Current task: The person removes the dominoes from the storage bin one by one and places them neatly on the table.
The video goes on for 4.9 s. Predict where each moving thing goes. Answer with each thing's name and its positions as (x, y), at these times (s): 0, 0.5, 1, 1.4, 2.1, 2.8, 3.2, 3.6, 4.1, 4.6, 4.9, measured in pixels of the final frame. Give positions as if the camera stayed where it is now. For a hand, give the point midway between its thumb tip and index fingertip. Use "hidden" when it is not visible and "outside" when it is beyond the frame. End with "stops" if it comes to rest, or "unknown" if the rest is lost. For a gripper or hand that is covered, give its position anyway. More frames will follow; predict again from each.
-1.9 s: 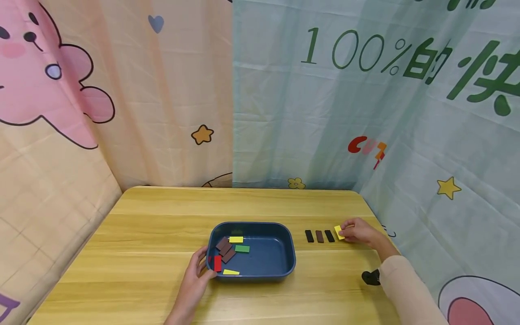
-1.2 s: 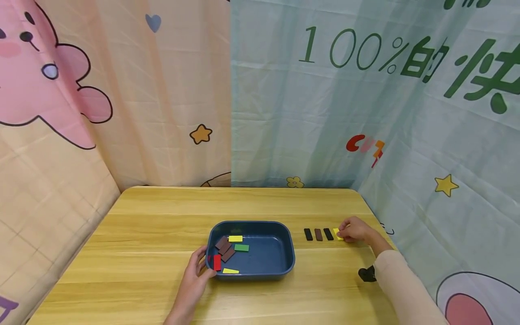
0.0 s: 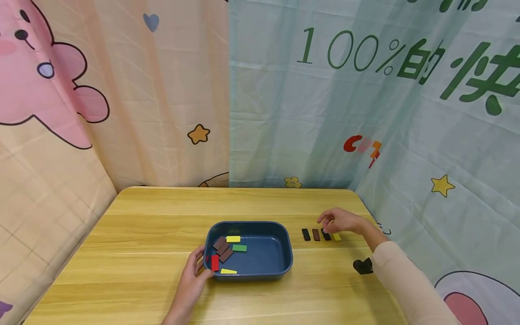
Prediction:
yellow domino: (228, 271) (228, 271) (228, 271) (228, 271) (228, 271) (228, 271) (228, 271) (231, 270) (233, 260) (247, 243) (260, 233)
right hand: (320, 228) (305, 228) (284, 230) (267, 232) (232, 252) (225, 274) (226, 277) (226, 274) (225, 264) (239, 245) (252, 234)

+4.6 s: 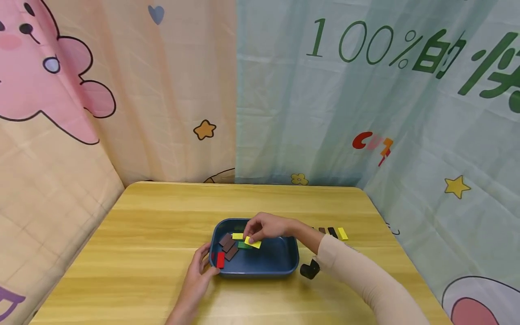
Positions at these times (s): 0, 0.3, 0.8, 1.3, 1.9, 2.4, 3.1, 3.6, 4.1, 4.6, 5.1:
yellow domino: (253, 242) (266, 233) (287, 223) (306, 227) (316, 249) stops
right hand: (245, 243) (258, 232) (281, 220) (302, 223) (313, 245) (313, 250) (309, 237) (287, 231) (271, 232) (255, 233) (241, 243)

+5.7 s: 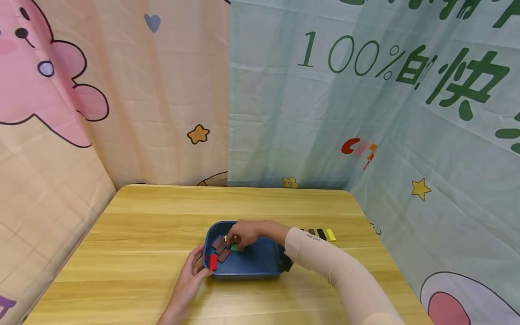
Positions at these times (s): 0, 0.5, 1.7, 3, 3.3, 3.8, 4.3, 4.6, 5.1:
green domino: (236, 247) (236, 250) (250, 235) (287, 231) (294, 234) (305, 238) (312, 244) (316, 247) (317, 252)
right hand: (231, 251) (233, 253) (246, 236) (284, 228) (291, 231) (303, 236) (310, 241) (314, 244) (316, 251)

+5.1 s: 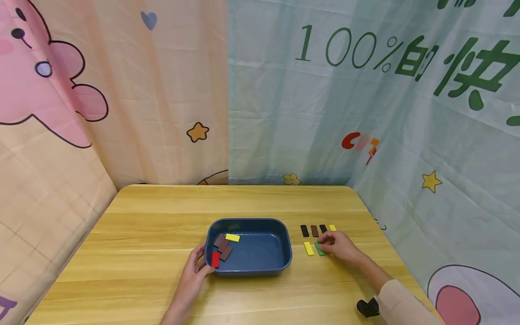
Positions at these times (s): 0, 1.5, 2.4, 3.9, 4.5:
right hand: (318, 247) (287, 222) (258, 226) (228, 245) (227, 246)

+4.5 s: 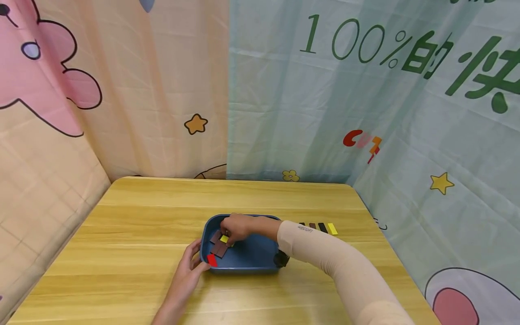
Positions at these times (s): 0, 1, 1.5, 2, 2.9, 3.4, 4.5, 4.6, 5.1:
yellow domino: (225, 238) (232, 235) (240, 226) (250, 220) (274, 221) (288, 223) (327, 237) (329, 240) (331, 248)
right hand: (224, 243) (231, 238) (239, 229) (248, 222) (273, 223) (288, 226) (326, 239) (328, 242) (331, 251)

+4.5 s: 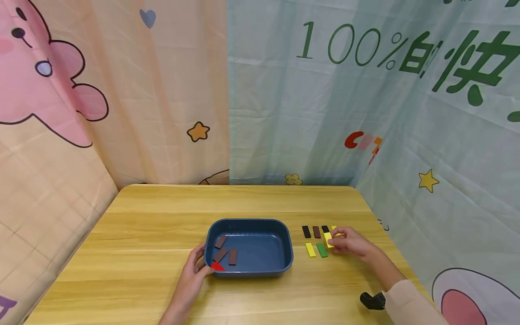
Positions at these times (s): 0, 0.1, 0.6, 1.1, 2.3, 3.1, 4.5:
yellow domino: (329, 239) (332, 242) (334, 250) (334, 250) (333, 250) (333, 250) hidden
right hand: (328, 241) (331, 244) (334, 253) (335, 251) (309, 233) (288, 228) (244, 236)

